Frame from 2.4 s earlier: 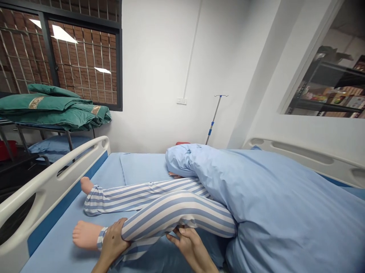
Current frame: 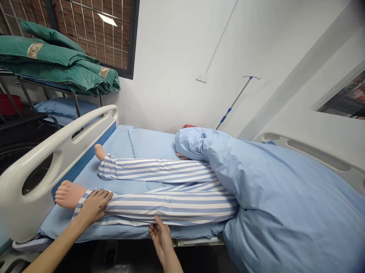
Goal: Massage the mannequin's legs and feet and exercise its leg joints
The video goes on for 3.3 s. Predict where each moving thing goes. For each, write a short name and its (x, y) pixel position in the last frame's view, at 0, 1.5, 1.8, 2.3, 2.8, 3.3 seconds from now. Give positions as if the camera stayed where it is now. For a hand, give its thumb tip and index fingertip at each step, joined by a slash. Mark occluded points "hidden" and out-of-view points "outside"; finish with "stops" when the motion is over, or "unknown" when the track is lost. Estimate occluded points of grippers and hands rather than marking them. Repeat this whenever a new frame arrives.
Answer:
left hand: (101, 206)/(113, 197) (81, 212)/(72, 219) (91, 209)/(86, 204) (130, 186)/(130, 188) (128, 187)/(127, 191) (126, 188)/(128, 192)
right hand: (158, 216)/(158, 219) (146, 207)/(146, 194) (146, 207)/(148, 194) (147, 206)/(149, 193) (143, 198)/(144, 189) (99, 159)/(108, 146)

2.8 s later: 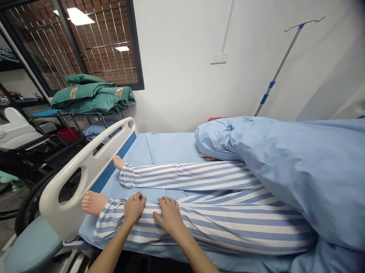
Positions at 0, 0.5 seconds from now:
right hand: (155, 211)/(156, 200) (116, 170)/(123, 157)

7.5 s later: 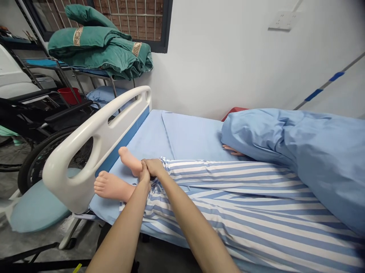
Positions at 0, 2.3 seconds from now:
mannequin leg in striped pajamas: (220, 174) (211, 174)
left hand: (114, 174)/(125, 172) (148, 161)/(151, 169)

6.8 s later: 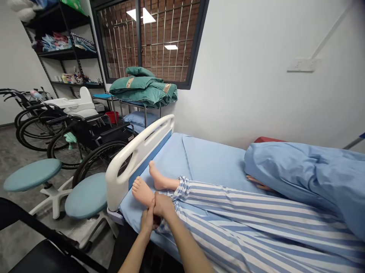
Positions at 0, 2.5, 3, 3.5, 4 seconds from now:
mannequin leg in striped pajamas: (220, 246) (239, 259) (231, 256) (237, 256) (229, 252)
right hand: (154, 205)/(155, 198) (156, 213)/(158, 198) (156, 207)/(157, 198) (157, 202)/(158, 197) (161, 213)/(161, 201)

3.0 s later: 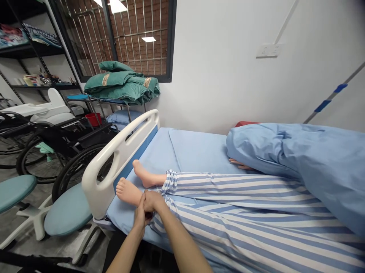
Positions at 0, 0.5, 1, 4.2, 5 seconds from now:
mannequin leg in striped pajamas: (220, 237) (231, 243) (232, 252) (226, 237) (226, 237)
mannequin leg in striped pajamas: (225, 187) (225, 187) (225, 187) (217, 187) (218, 187)
right hand: (145, 206)/(145, 197) (145, 202)/(146, 197) (147, 213)/(147, 200) (144, 191)/(149, 179) (144, 190)/(149, 179)

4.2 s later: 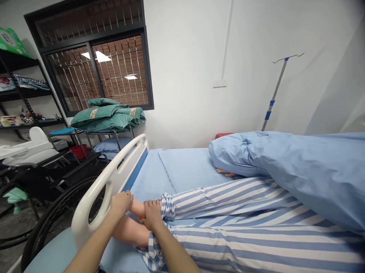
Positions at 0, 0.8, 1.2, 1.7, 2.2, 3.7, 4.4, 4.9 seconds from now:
mannequin leg in striped pajamas: (222, 250) (222, 250) (222, 250) (222, 250) (222, 250) (236, 241) (241, 252) (229, 248)
right hand: (141, 221)/(145, 206) (141, 220)/(145, 206) (141, 220)/(145, 206) (141, 221)/(145, 207) (141, 220)/(145, 205) (135, 247)/(136, 224) stops

